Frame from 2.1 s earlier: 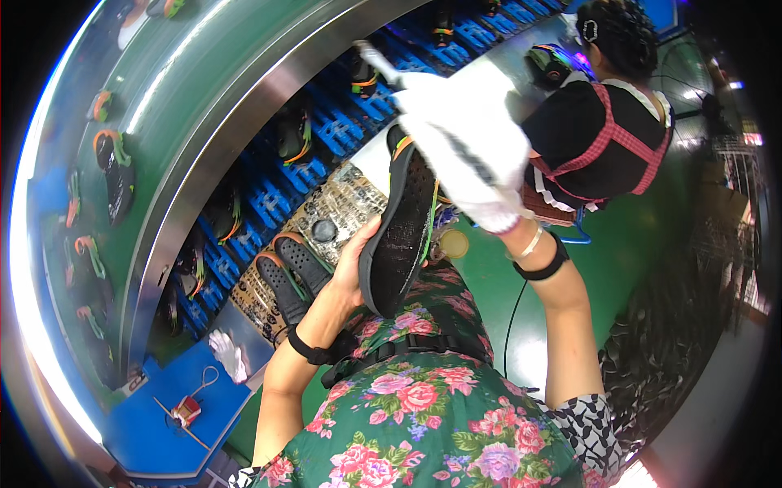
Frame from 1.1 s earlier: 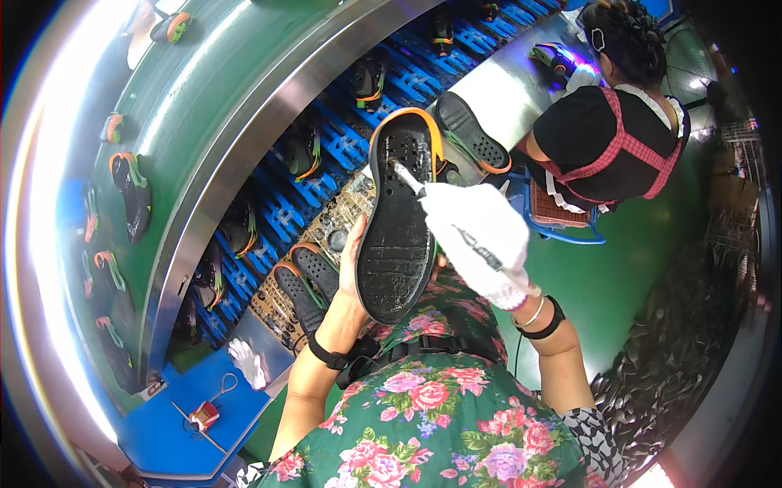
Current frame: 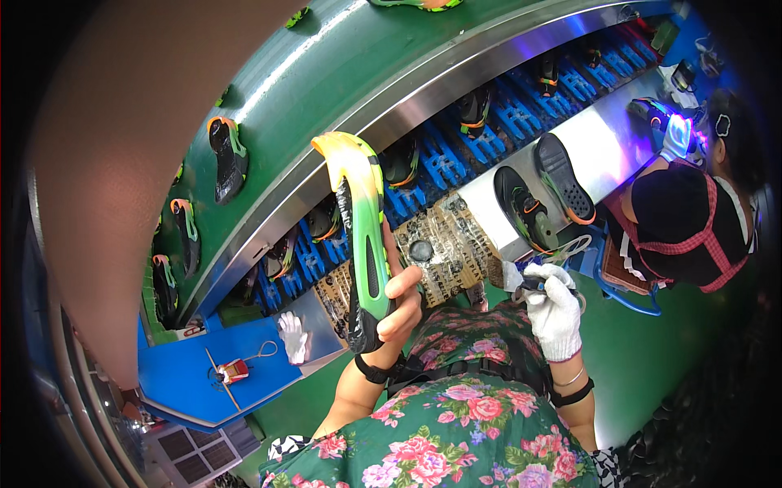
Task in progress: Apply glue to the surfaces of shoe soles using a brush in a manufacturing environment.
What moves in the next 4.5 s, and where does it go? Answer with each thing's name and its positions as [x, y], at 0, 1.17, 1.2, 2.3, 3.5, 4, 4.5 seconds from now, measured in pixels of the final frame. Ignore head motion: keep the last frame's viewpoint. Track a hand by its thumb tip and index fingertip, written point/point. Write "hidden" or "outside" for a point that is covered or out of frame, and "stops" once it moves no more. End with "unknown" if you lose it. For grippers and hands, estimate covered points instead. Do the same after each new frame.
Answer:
glue brush with black handle: [533, 283] [518, 296] [519, 297] [480, 289] [477, 255] [451, 272] [471, 272]
black sole with orange-green trim: [360, 242] outside outside hidden hidden hidden hidden
black sole with orange-green trim: hidden [402, 0] [401, 0] [443, 257] [457, 272] [447, 254] [437, 258]
left hand: [363, 268]/[379, 215] [450, 9]/[415, 4] [442, 8]/[415, 5] [421, 288]/[443, 257] [397, 263]/[465, 247] [407, 270]/[461, 259] [412, 272]/[455, 262]
right hand: [549, 284]/[542, 271] [531, 298]/[524, 286] [529, 300]/[523, 288] [490, 307]/[489, 284] [488, 309]/[478, 279] [467, 318]/[454, 298] [482, 302]/[478, 290]

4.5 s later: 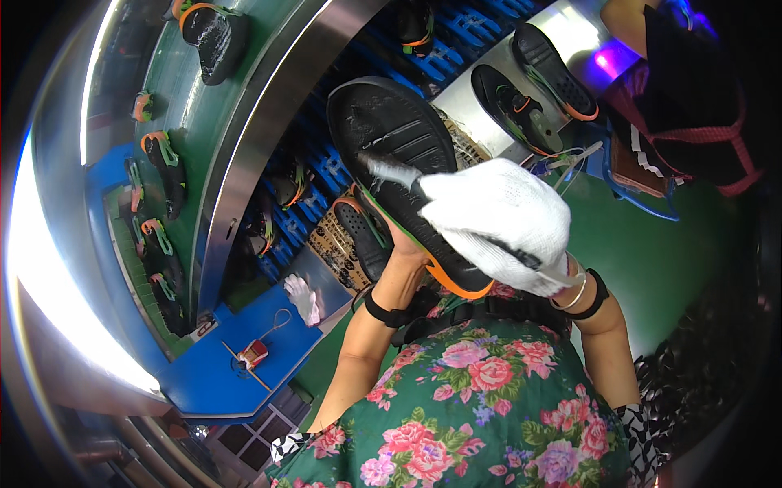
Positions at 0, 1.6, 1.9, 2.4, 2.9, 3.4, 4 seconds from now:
glue brush with black handle: [425, 188] [439, 231] [442, 225] [461, 216] [467, 216] [471, 226] [473, 229]
black sole with orange-green trim: [406, 177] [374, 152] [367, 142] [362, 138] [359, 135] [354, 133] [353, 126]
left hand: [380, 201]/[429, 176] [306, 185]/[404, 129] [299, 185]/[402, 125] [293, 179]/[406, 131] [340, 148]/[409, 135] [329, 166]/[402, 128] [340, 153]/[412, 125]
right hand: [455, 227]/[438, 213] [465, 262]/[451, 252] [470, 250]/[460, 237] [480, 234]/[473, 216] [487, 236]/[480, 219] [490, 238]/[485, 227] [492, 244]/[488, 232]

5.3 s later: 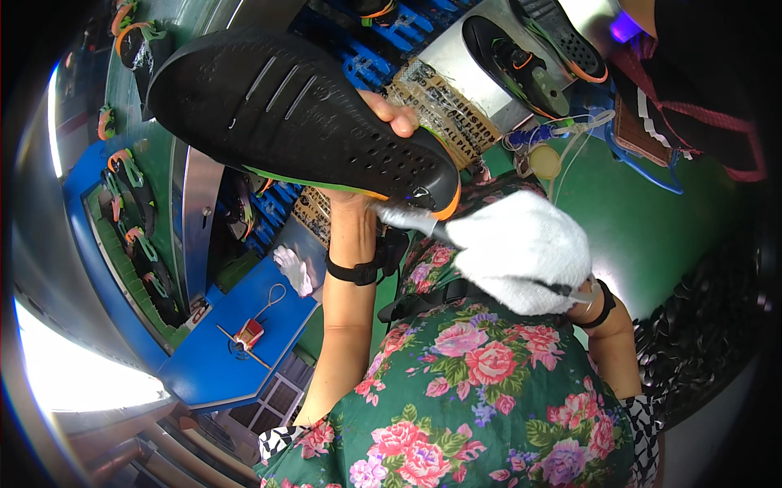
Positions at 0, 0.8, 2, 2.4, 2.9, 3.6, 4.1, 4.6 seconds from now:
glue brush with black handle: [445, 232] [462, 210] [453, 214] [447, 231] [457, 209] [487, 146] [464, 123] [409, 118]
black sole with orange-green trim: [308, 126] [308, 128] [413, 101] [440, 119] [457, 124] [460, 122] [427, 102] [420, 99]
left hand: [287, 162]/[366, 110] [309, 149]/[382, 116] [288, 106]/[450, 73] [349, 81]/[468, 101] [418, 72]/[471, 115] [432, 132]/[461, 129] [377, 115]/[458, 84] [389, 122]/[455, 102]
right hand: [470, 274]/[463, 268] [488, 247]/[482, 232] [480, 261]/[463, 250] [479, 252]/[460, 251] [489, 237]/[471, 232] [500, 159]/[488, 146] [504, 167]/[483, 143] [464, 175]/[439, 137]

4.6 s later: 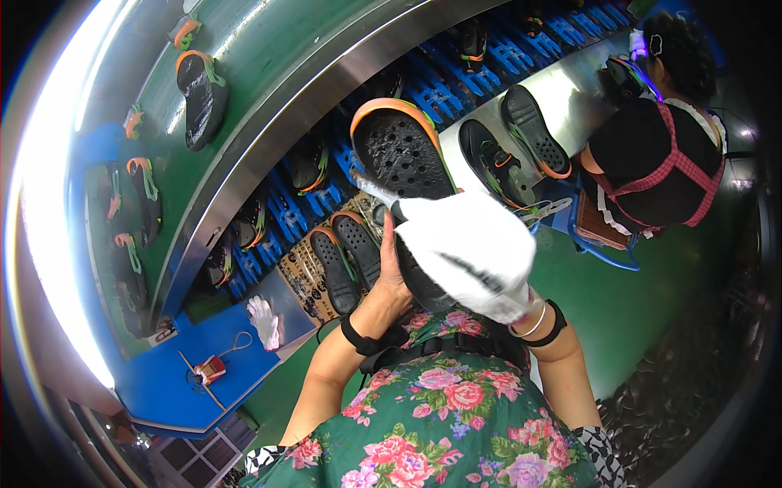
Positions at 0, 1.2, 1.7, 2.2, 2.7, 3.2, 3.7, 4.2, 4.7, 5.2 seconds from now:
glue brush with black handle: [401, 210] [409, 247] [435, 245] [427, 296] [424, 305] [418, 274] [449, 218] [440, 279] [487, 64] [578, 50]
black sole with orange-green trim: [409, 195] [371, 167] [367, 171] [393, 175] [426, 186] [431, 178] [422, 194] [408, 187] [472, 225] [487, 228]
left hand: [382, 210]/[437, 201] [343, 177]/[419, 148] [329, 178]/[402, 137] [331, 179]/[426, 153] [357, 168]/[434, 170] [363, 163]/[432, 166] [375, 187]/[435, 188] [364, 188]/[417, 180] [442, 212]/[479, 221] [444, 204]/[500, 231]
right hand: [433, 257]/[419, 226] [426, 284]/[415, 271] [447, 276]/[444, 266] [447, 323]/[439, 309] [451, 328]/[433, 316] [437, 300]/[428, 289] [463, 230]/[458, 214] [458, 290]/[447, 272] [480, 135]/[468, 94] [571, 112]/[565, 84]

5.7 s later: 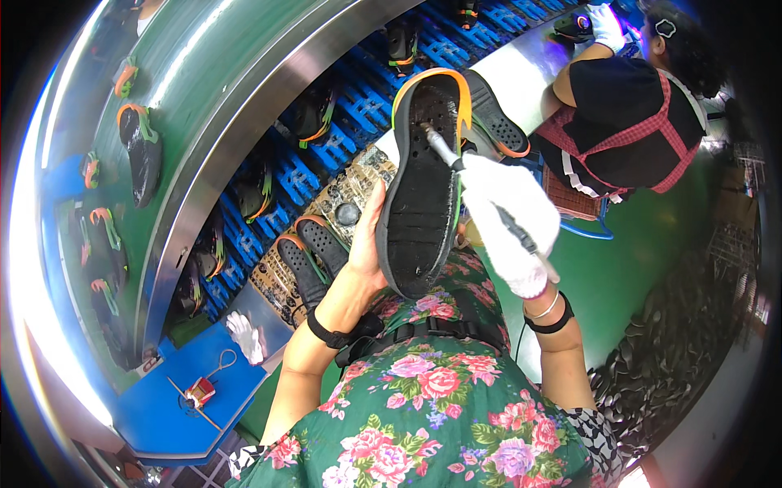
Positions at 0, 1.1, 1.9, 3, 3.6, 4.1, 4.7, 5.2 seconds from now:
glue brush with black handle: [462, 168] [473, 216] [442, 212] [480, 206] [366, 220] [336, 203] [310, 202] [328, 174]
black sole with orange-green trim: [423, 185] [250, 164] hidden hidden hidden hidden hidden hidden
black sole with orange-green trim: hidden hidden hidden [344, 160] [341, 220] [348, 223] [354, 215] [348, 223]
left hand: [371, 179]/[434, 176] [194, 218]/[281, 152] outside [346, 199]/[345, 168] [276, 231]/[341, 191] [287, 228]/[340, 188] [300, 238]/[343, 198] [302, 231]/[347, 198]
right hand: [475, 196]/[473, 177] [488, 215]/[479, 200] [463, 209]/[446, 200] [508, 206]/[475, 184] [384, 240]/[378, 216] [359, 220]/[351, 209] [350, 244]/[322, 216] [361, 221]/[337, 196]

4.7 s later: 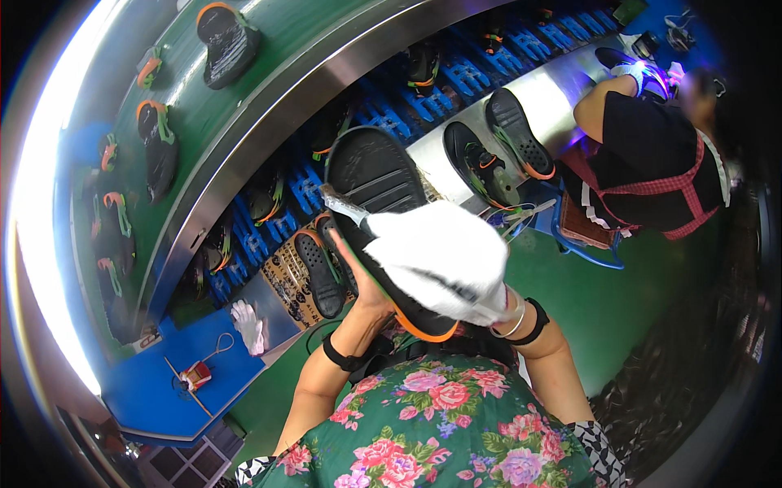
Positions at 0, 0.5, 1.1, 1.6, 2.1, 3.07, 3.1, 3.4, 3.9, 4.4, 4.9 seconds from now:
glue brush with black handle: [371, 224] [393, 200] [376, 245] [388, 232] [393, 265] [409, 263] [413, 259] [421, 258] [431, 250] [438, 248] [434, 259]
black sole with orange-green trim: [385, 229] [374, 235] [379, 221] [365, 215] [364, 205] [346, 190] [344, 189] [346, 184] [343, 171] [345, 163] [356, 161]
left hand: [327, 243]/[379, 213] [330, 236]/[375, 209] [345, 231]/[410, 213] [334, 222]/[393, 206] [340, 221]/[407, 216] [314, 216]/[383, 187] [313, 217]/[382, 187] [326, 207]/[384, 181] [325, 189]/[384, 173] [324, 186]/[387, 163] [326, 182]/[394, 161]
right hand: [403, 267]/[385, 240] [416, 248]/[402, 224] [412, 274]/[391, 253] [405, 279]/[389, 262] [415, 287]/[407, 273] [432, 284]/[424, 273] [435, 282]/[427, 270] [436, 282]/[429, 269] [445, 266]/[442, 254] [452, 260]/[451, 250] [450, 285]/[444, 273]

